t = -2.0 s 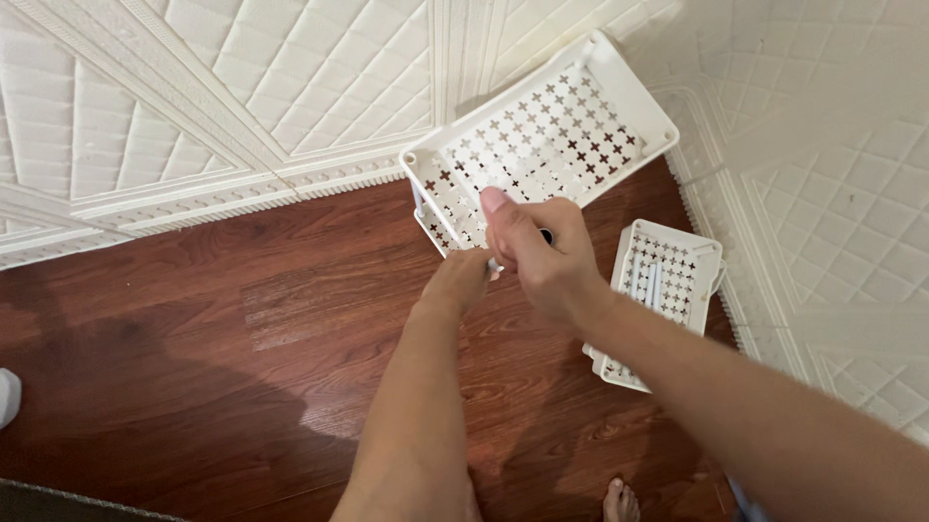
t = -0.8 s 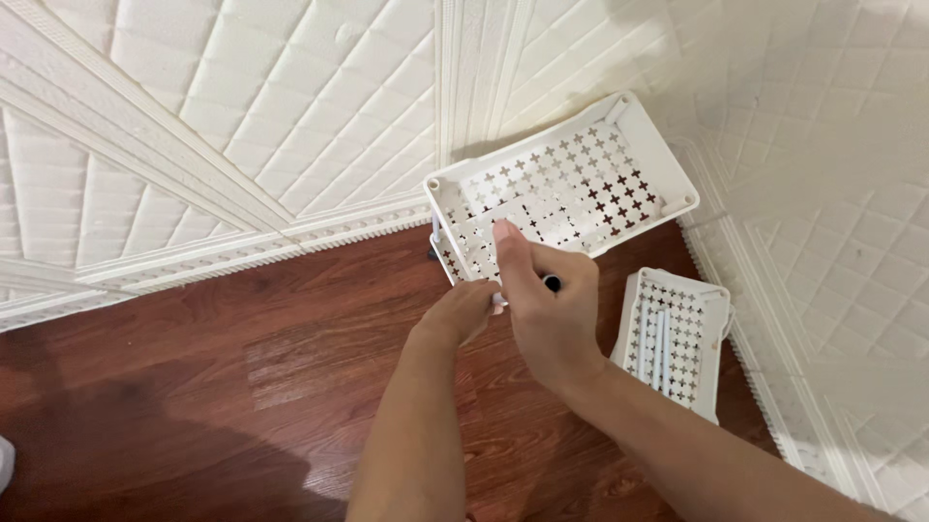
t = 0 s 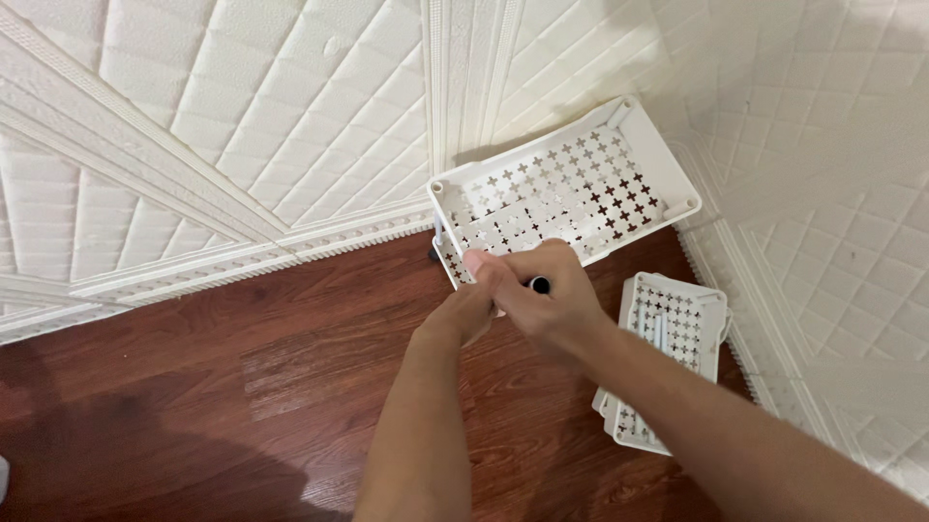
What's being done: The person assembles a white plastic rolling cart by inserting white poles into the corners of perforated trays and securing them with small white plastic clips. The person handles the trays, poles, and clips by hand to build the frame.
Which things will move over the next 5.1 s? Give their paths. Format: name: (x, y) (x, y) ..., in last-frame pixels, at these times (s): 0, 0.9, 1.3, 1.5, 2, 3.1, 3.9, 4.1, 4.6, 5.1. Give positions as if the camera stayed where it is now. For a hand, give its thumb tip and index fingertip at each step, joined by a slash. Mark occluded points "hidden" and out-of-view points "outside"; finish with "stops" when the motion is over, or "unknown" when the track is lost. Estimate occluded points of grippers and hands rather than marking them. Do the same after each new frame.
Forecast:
white plastic rolling cart: (559, 196) (547, 202) (540, 193) (537, 184) (541, 183) (493, 220) stops
white pole: (520, 294) (496, 315) (530, 281) (526, 274) (531, 278) (695, 237) (742, 347) (699, 349) (628, 373) (619, 367)
left hand: (497, 293)/(503, 290) (490, 287)/(491, 276) (480, 297)/(484, 294) (479, 297)/(483, 296) (486, 296)/(486, 294) (663, 200)/(667, 180) (750, 325)/(747, 317) (703, 327)/(700, 322) (618, 361)/(618, 346) (619, 372)/(617, 356)
right hand: (475, 260)/(485, 310) (453, 317)/(501, 347) (519, 258)/(515, 244) (514, 256)/(505, 253) (506, 222)/(508, 268) (714, 121)/(721, 169) (766, 322)/(733, 311) (712, 344)/(703, 320) (630, 367)/(633, 339) (620, 370)/(620, 343)

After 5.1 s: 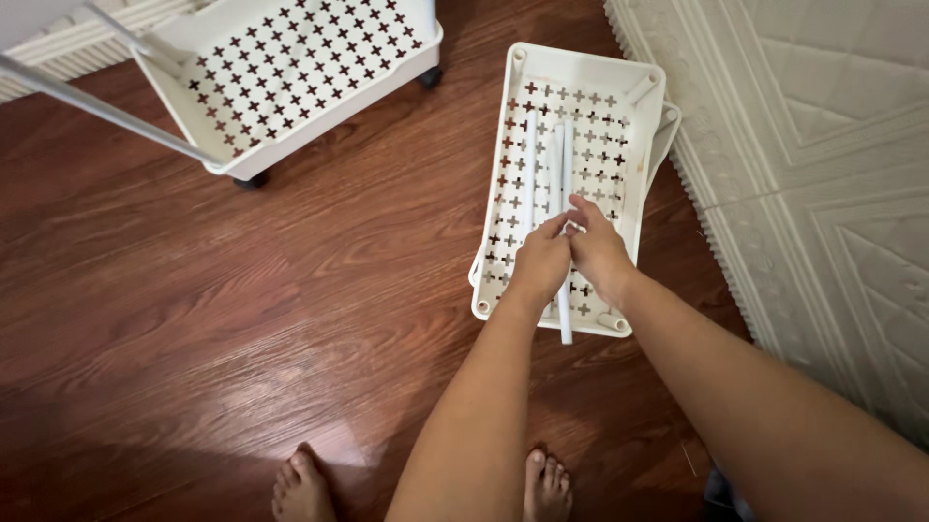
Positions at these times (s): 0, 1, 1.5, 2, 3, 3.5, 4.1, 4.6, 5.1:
white plastic rolling cart: (269, 58) (269, 58) (269, 58) outside (301, 37) outside outside outside outside
white pole: (566, 232) (594, 248) stops
left hand: (562, 239)/(564, 215) outside outside outside outside (69, 213)/(99, 191) (86, 171)/(89, 182) (71, 195)/(2, 185) (49, 228)/outside
right hand: (568, 237)/(571, 195) (31, 114)/outside (1, 254)/outside outside (96, 172)/(3, 64) (131, 203)/outside (192, 199)/(45, 73) (121, 215)/outside (6, 296)/outside

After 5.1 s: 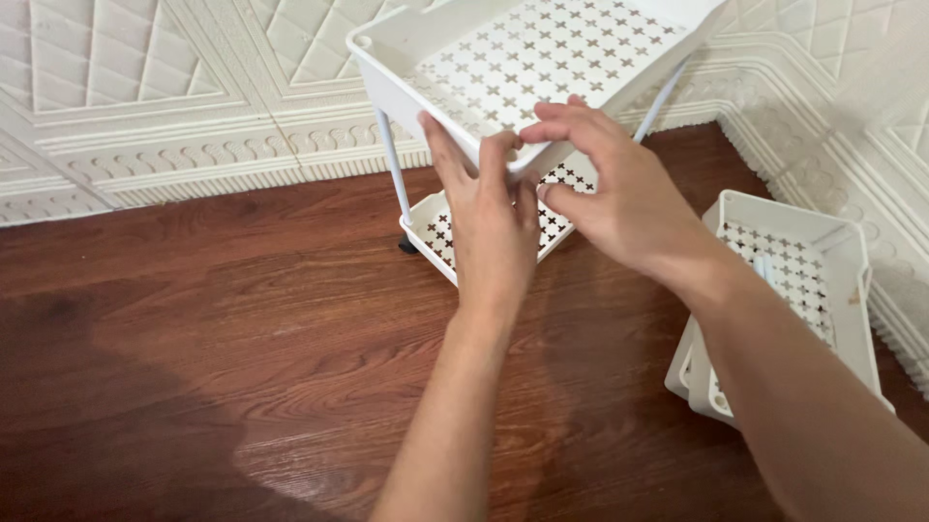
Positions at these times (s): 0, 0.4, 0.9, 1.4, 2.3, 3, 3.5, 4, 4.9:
white plastic rolling cart: (523, 109) (530, 112) (540, 126) (543, 126) (582, 125) (532, 129) (538, 132) (545, 126) (500, 135)
left hand: (520, 181)/(514, 134) (525, 216)/(517, 202) (532, 232)/(533, 216) (529, 224)/(523, 220) (547, 231)/(543, 223) (550, 248)/(544, 223) (570, 244)/(564, 255) (563, 242)/(564, 245) (552, 222)/(548, 217)
right hand: (537, 192)/(520, 143) (513, 196)/(528, 164) (521, 188)/(605, 162) (549, 193)/(541, 173) (565, 196)/(567, 188) (535, 241)/(551, 205) (491, 210)/(527, 220) (504, 184)/(537, 191) (586, 208)/(582, 159)

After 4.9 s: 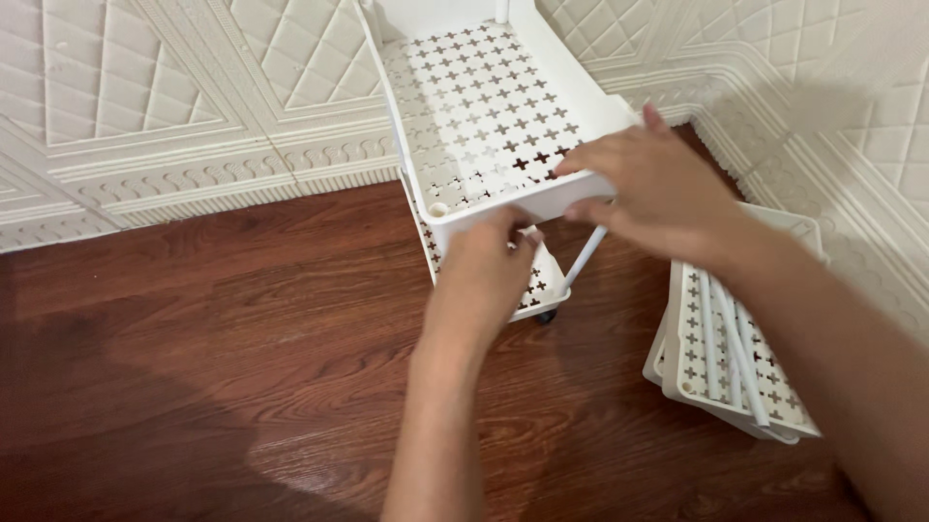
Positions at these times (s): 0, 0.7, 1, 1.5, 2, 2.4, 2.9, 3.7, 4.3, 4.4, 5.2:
white plastic rolling cart: (486, 152) (490, 154) (492, 157) (487, 159) (487, 160) (489, 159) (488, 167) (499, 169) (481, 224) (486, 228) (501, 251)
left hand: (534, 233)/(532, 228) (525, 236)/(524, 223) (549, 237)/(551, 223) (543, 247)/(542, 234) (546, 253)/(542, 242) (547, 256)/(541, 241) (509, 262)/(448, 250) (523, 236)/(545, 248) (563, 248)/(555, 278) (574, 252)/(567, 282) (646, 211)/(625, 228)
right hand: (565, 218)/(562, 173) (537, 243)/(559, 165) (511, 282)/(522, 252) (494, 294)/(497, 268) (491, 271)/(502, 252) (486, 275)/(493, 260) (535, 264)/(556, 248) (528, 222)/(539, 204) (600, 193)/(593, 213) (608, 197)/(601, 225) (667, 145)/(667, 174)

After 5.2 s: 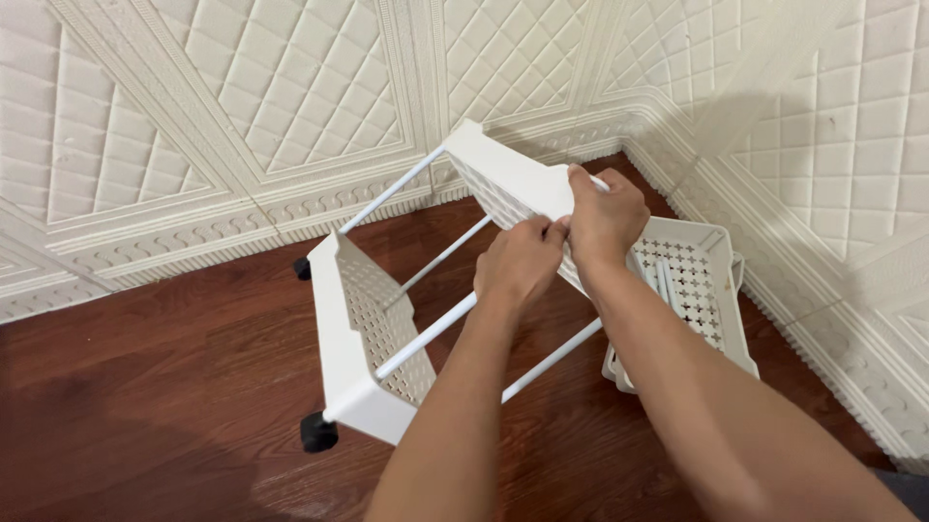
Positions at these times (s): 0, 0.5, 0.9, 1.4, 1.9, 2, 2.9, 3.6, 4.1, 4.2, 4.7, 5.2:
white plastic rolling cart: (457, 268) (467, 220) (430, 226) (469, 208) (489, 195) (491, 194) (484, 238) (473, 251) (481, 265) (478, 268) (470, 249) (456, 217)
left hand: (568, 224)/(558, 239) (554, 222)/(552, 226) (534, 271)/(524, 266) (407, 244)/(354, 232) (467, 290)/(460, 277) (469, 291)/(468, 278) (546, 164)/(547, 174) (556, 145)/(554, 166) (556, 141)/(562, 165) (560, 142)/(560, 161) (557, 145)/(557, 156) (530, 229)/(530, 206)
right hand: (584, 167)/(588, 190) (545, 166)/(556, 186) (537, 256)/(539, 252) (580, 202)/(561, 174) (458, 293)/(450, 270) (456, 290)/(455, 268) (545, 86)/(556, 111) (539, 69)/(555, 102) (544, 75)/(555, 96) (546, 76)/(555, 99) (542, 70)/(556, 99) (501, 165)/(524, 178)

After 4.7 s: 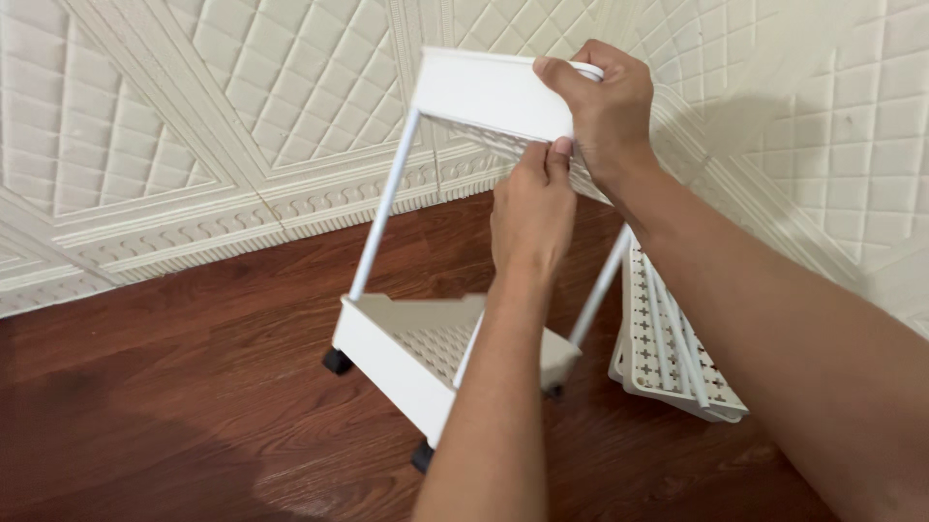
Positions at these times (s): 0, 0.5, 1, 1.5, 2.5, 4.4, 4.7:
white plastic rolling cart: (472, 249) (457, 216) (472, 229) (477, 234) (499, 247) (475, 288) (478, 250)
left hand: (561, 142)/(561, 153) (533, 229)/(533, 205) (522, 328)/(520, 307) (488, 343)/(500, 329) (502, 296)/(517, 285) (546, 146)/(557, 168) (547, 183)/(554, 185)
right hand: (546, 65)/(560, 94) (503, 162)/(527, 176) (500, 272)/(516, 267) (512, 301)/(505, 296) (539, 331)/(537, 319) unknown

